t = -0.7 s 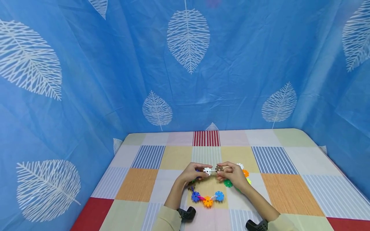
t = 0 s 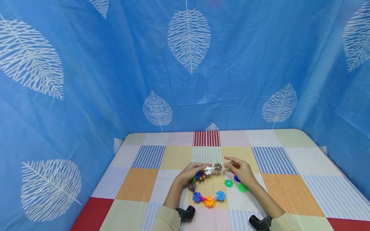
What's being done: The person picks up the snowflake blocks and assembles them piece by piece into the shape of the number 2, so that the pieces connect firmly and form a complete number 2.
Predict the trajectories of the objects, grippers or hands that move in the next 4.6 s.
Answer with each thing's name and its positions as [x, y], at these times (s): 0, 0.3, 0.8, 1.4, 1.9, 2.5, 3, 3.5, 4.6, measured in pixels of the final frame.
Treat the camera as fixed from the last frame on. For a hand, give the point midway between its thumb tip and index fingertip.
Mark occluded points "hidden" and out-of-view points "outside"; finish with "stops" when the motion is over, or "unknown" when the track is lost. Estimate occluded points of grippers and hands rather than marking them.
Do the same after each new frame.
white snowflake block: [240, 166] [240, 166] [234, 164] [223, 167] [222, 170] [222, 169] [220, 170] stops
pink snowflake block: [234, 172] [234, 172] [234, 172] [234, 172] [234, 172] [234, 172] [234, 172] [234, 172] [226, 167]
left hand: [211, 166] [210, 167] [211, 169] [211, 170] [211, 171] [211, 170] [212, 170] [211, 172] [213, 173]
right hand: [227, 162] [241, 164] [235, 163] [226, 168] [226, 173] [223, 171] [226, 169] [236, 171] [227, 165]

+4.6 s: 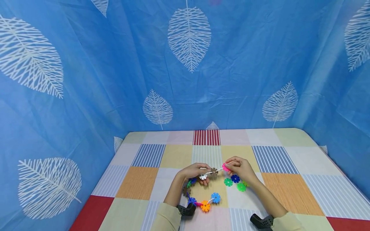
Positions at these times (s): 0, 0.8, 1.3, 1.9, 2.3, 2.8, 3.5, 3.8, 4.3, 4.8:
multicolored snowflake block chain: [199, 191] [199, 191] [200, 191] [201, 188] [207, 166] [207, 163] [213, 153] [213, 153] [214, 156] [214, 158]
brown snowflake block: [214, 172] [213, 174] [215, 173] [222, 167] [227, 162] [220, 175] [217, 170] [215, 168] [210, 168] [210, 170]
white snowflake block: [220, 169] [219, 172] [220, 172] [221, 176] [223, 178] [224, 182] [217, 176] [213, 174] [207, 172] [206, 174]
pink snowflake block: [226, 167] [224, 171] [225, 171] [229, 172] [238, 163] [228, 189] [217, 183] [211, 180] [204, 176] [202, 177]
left hand: [213, 173] [213, 174] [213, 173] [208, 166] [199, 160] [198, 149] [199, 145] [199, 144] [204, 145] [204, 147]
right hand: [227, 165] [225, 169] [224, 168] [218, 174] [226, 161] [220, 171] [218, 163] [218, 161] [218, 167] [219, 169]

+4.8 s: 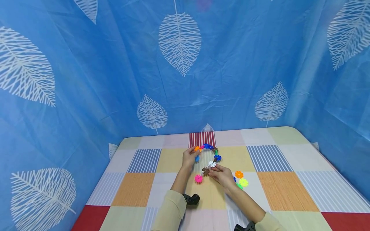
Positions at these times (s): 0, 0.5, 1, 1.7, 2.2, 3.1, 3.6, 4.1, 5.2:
orange snowflake block: [239, 175] [239, 175] [239, 175] [232, 169] [207, 175] [203, 178] stops
green snowflake block: [224, 183] [224, 183] [224, 183] [224, 183] [224, 183] [224, 183] [224, 183] [225, 182] [210, 177]
left hand: [199, 149] [190, 148] [193, 165] [201, 180] [200, 177] stops
right hand: [214, 170] [220, 167] [240, 171] [232, 171] [208, 177] [204, 180] [217, 176] [225, 182] [210, 175]

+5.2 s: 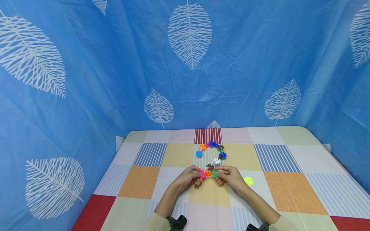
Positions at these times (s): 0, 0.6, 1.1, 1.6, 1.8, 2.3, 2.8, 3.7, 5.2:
dark blue snowflake block: [239, 177] [239, 177] [239, 177] [239, 177] [239, 177] [239, 177] [239, 177] [236, 176] [221, 172]
right hand: [216, 172] [216, 174] [216, 174] [216, 174] [216, 173] [217, 172] [217, 173] [236, 177] [223, 174]

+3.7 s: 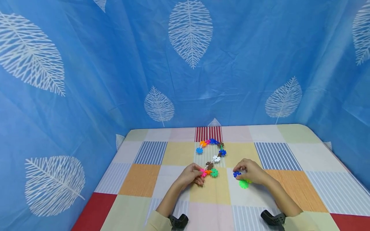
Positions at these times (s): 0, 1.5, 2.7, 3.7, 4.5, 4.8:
dark blue snowflake block: [237, 174] [221, 170] [220, 172] stops
light green snowflake block: [244, 184] hidden hidden [239, 173] [226, 174] [225, 174]
left hand: [205, 172] [211, 172] stops
right hand: [236, 176] [223, 172] [221, 174] [240, 173] [228, 172] [226, 172]

